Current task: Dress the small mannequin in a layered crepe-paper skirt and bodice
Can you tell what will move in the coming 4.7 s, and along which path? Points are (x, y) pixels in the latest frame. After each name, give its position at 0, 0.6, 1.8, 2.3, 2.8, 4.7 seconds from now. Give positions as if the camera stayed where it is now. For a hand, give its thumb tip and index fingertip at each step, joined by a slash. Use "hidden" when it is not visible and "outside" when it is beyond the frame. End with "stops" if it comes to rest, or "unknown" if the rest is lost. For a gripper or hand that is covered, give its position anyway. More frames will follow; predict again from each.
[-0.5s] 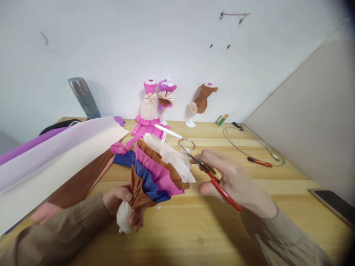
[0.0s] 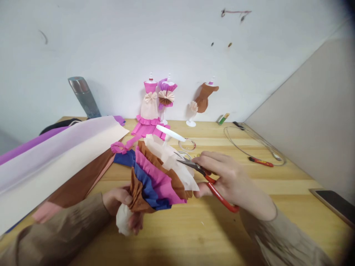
small mannequin in layered crepe-paper skirt: (153, 179) (153, 178) (130, 146) (135, 147) (137, 147) (135, 145)
scissors with red and yellow handles: (204, 172) (208, 171) (160, 182) (160, 182) (160, 182) hidden
left hand: (130, 201)/(132, 220) (131, 200)/(133, 218) (130, 161)/(143, 164) (132, 167)/(152, 165) (134, 171)/(155, 167) (141, 171)/(145, 166)
right hand: (195, 197)/(191, 169) (197, 190)/(196, 170) (167, 188)/(163, 164) (170, 167)/(167, 160) (163, 161)/(169, 166) unknown

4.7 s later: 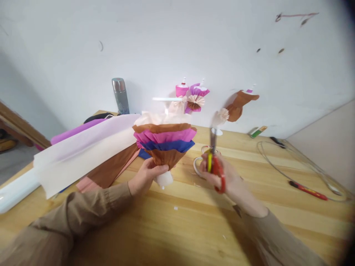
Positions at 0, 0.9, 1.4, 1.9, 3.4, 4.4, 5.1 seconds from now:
small mannequin in layered crepe-paper skirt: (165, 142) (178, 147) (178, 148) (180, 150) (181, 150) (174, 145) (183, 152)
left hand: (171, 167)/(172, 163) (175, 169)/(175, 160) (175, 171)/(176, 158) (176, 173)/(178, 163) (172, 171)/(170, 166) (172, 168)/(166, 164) (173, 173)/(169, 171)

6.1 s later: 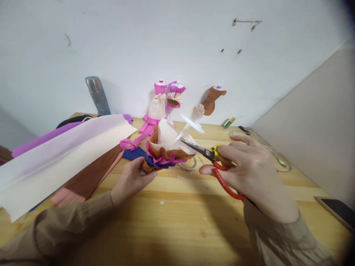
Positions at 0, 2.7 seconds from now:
scissors with red and yellow handles: (214, 157) (227, 157)
right hand: (201, 161)/(227, 169) (213, 164)/(244, 170)

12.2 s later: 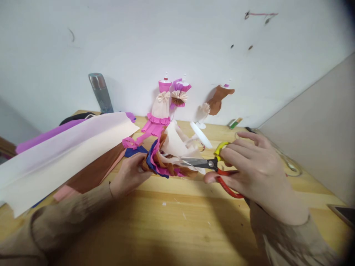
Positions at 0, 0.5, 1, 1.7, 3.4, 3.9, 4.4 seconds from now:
right hand: (204, 167)/(226, 168) (205, 167)/(227, 168) (206, 169)/(232, 171) (206, 169)/(229, 171) (205, 170)/(231, 173) (203, 172)/(224, 171) (204, 173)/(228, 173)

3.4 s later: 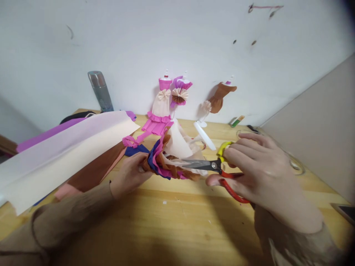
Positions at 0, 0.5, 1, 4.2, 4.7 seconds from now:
small mannequin in layered crepe-paper skirt: hidden hidden (167, 157) (144, 128) (154, 127)
scissors with red and yellow handles: (218, 166) (216, 168) (218, 169) (178, 203) (177, 199)
right hand: (206, 169)/(233, 172) (204, 171)/(226, 170) (206, 172)/(230, 172) (190, 205)/(191, 201) unknown

